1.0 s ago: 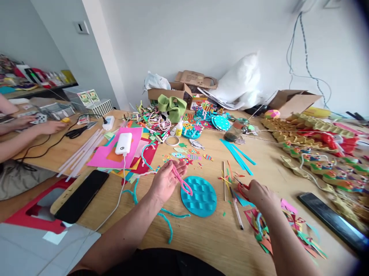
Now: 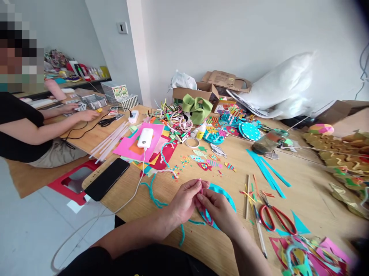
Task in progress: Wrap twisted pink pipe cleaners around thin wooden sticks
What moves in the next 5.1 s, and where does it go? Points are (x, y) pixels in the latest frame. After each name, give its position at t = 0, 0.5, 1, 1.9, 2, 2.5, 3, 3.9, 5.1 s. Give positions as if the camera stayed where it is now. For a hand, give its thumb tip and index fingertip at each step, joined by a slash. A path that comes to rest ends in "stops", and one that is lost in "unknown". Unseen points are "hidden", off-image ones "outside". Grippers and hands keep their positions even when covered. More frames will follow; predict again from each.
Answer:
pink pipe cleaner: (205, 205) (199, 201) (201, 200) (228, 212) (228, 211) (265, 200) (240, 200) (245, 218) (246, 226)
pink pipe cleaner: hidden hidden hidden hidden hidden (272, 199) (245, 200) (250, 221) (253, 225)
teal pipe cleaner: (163, 153) (163, 153) (163, 153) (164, 150) (163, 146) (198, 177) (203, 188) (194, 189) (197, 188)
left hand: (202, 181)/(207, 187) (198, 184)/(203, 191) (201, 185)/(206, 195) (160, 154)/(159, 159) (157, 151)/(156, 157) (187, 178)/(186, 188) (184, 178)/(184, 183) (160, 150)/(159, 154) (159, 154)/(159, 154)
right hand: (197, 192)/(199, 204) (195, 199)/(200, 215) (198, 203)/(198, 216) (223, 209)/(220, 219) (223, 210)/(219, 219) (245, 194)/(240, 195) (228, 199)/(224, 209) (231, 219)/(245, 235) (236, 222)/(239, 235)

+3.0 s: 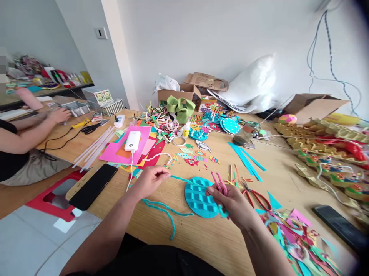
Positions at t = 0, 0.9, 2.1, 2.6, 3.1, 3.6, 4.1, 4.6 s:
pink pipe cleaner: (219, 186) (225, 201) (226, 209) (226, 235) (236, 215) (234, 214) (234, 213) (224, 225)
pink pipe cleaner: (223, 186) (228, 204) (231, 206) (228, 247) (242, 214) (240, 213) (240, 213) (224, 235)
teal pipe cleaner: (187, 181) (179, 183) (181, 181) (183, 187) (188, 182) stops
left hand: (170, 174)/(170, 178) (145, 150)/(144, 154) (144, 154)/(144, 154) (148, 152)/(143, 160) (153, 155)/(152, 154) (152, 159)/(154, 156) (148, 151)/(145, 152) unknown
right hand: (208, 187)/(207, 197) (213, 204)/(226, 217) (217, 206)/(221, 218) (231, 231)/(224, 235) (225, 213)/(230, 228) (226, 213)/(232, 225) (221, 215)/(227, 221) (238, 222)/(230, 230)

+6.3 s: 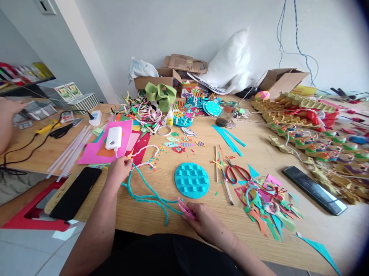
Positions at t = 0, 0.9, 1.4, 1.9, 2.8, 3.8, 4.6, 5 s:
pink pipe cleaner: (187, 209) (215, 191) (189, 195) (180, 181) (176, 177) (186, 134) (178, 129) (165, 115)
pink pipe cleaner: (188, 214) (218, 191) (192, 198) (179, 184) (175, 179) (173, 158) stops
left hand: (133, 159)/(131, 166) (134, 156)/(127, 155) (185, 181)/(189, 185) (175, 168)/(177, 169) (168, 161)/(168, 161) (176, 145)/(171, 149) (183, 130)/(181, 132) (180, 131)/(180, 133)
right hand: (185, 215)/(191, 221) (204, 190)/(203, 200) (181, 190)/(179, 205) (184, 188)/(179, 194) (186, 188)/(184, 197) (202, 137)/(200, 133) (185, 140)/(186, 144) (223, 146)/(223, 149)

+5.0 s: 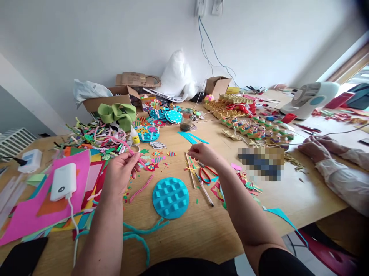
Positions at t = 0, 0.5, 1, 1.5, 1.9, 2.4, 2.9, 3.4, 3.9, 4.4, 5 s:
pink pipe cleaner: (119, 143) (140, 149) (146, 151) (152, 153) (138, 153) (142, 153) (140, 154) (156, 141) (157, 143) (163, 142) (167, 141)
thin wooden stick: (190, 170) (191, 172) (174, 147) (159, 138) (124, 138) (123, 134) (106, 148) (105, 143) (111, 146) (119, 156) (126, 157)
left hand: (141, 155)/(142, 157) (152, 160)/(152, 164) (156, 160)/(159, 161) (159, 163)/(162, 168) (142, 152)/(145, 151) (147, 153)/(153, 151) (135, 151)/(136, 149) (139, 154)/(136, 146) (143, 155)/(137, 147) (145, 154)/(140, 155) (150, 162)/(150, 164)
right hand: (189, 154)/(190, 156) (188, 157)/(190, 160) (186, 133)/(187, 139) (166, 142)/(166, 148) (151, 157)/(154, 164) (147, 163)/(151, 169) (151, 167)/(156, 172) (155, 157)/(157, 159) (153, 158)/(152, 158) (153, 156)/(153, 157) (152, 156)/(157, 157)

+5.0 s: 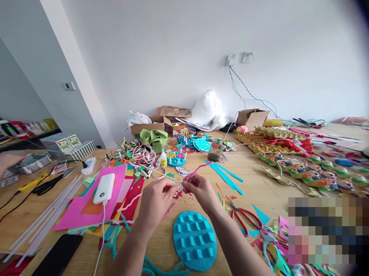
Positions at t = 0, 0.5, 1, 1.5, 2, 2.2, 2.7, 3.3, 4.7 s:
pink pipe cleaner: (197, 169) (190, 166) (176, 188) (198, 205) (199, 205) (199, 205) (198, 204) (202, 209) (211, 226)
thin wooden stick: (172, 179) (176, 182) (165, 176) (180, 181) (179, 181) (179, 181) (182, 177) (183, 178) (179, 185)
left hand: (179, 187)/(178, 190) (171, 184)/(175, 179) (166, 182)/(169, 173) (179, 188)/(182, 179) (180, 185)/(182, 179) (180, 185)/(183, 179) (178, 184)/(184, 177) (179, 187)/(188, 180) (182, 184)/(179, 187)
right hand: (181, 181)/(185, 183) (184, 182)/(187, 188) (183, 205)/(189, 209) (180, 182)/(181, 191) (181, 182)/(179, 187) (182, 181)/(180, 187) (183, 180)/(183, 187) (184, 179)/(186, 187) (182, 186)/(183, 195)

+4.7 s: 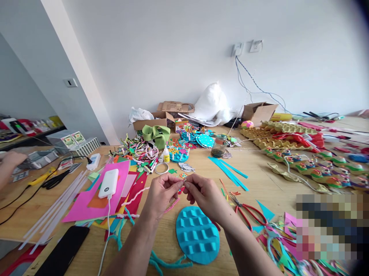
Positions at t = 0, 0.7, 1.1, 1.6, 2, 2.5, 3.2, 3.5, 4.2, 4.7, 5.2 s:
pink pipe cleaner: (214, 222) (203, 213) (208, 216) (185, 205) (181, 209) (170, 198) (169, 204) (167, 212) (201, 206) (208, 217) (180, 193)
thin wooden stick: (182, 181) (182, 180) (180, 179) (179, 179) (179, 180) (181, 183) (181, 187) (181, 189) (180, 181) (182, 182) (176, 203)
left hand: (185, 181)/(181, 183) (184, 179)/(182, 181) (182, 178)/(181, 180) (182, 177)/(180, 179) (184, 181)/(182, 183) (186, 182)/(184, 185) (187, 186)/(184, 190) (187, 188)/(186, 197) (181, 179)/(180, 181) (184, 179)/(184, 181) (175, 173)/(175, 174)
right hand: (185, 182)/(186, 192) (184, 180)/(185, 190) (183, 182)/(186, 192) (186, 178)/(184, 190) (187, 182)/(181, 178) (187, 182)/(186, 184) (191, 188)/(186, 191) (191, 193)/(185, 196) (186, 180)/(187, 192) (184, 181)/(191, 191) (185, 177)/(181, 185)

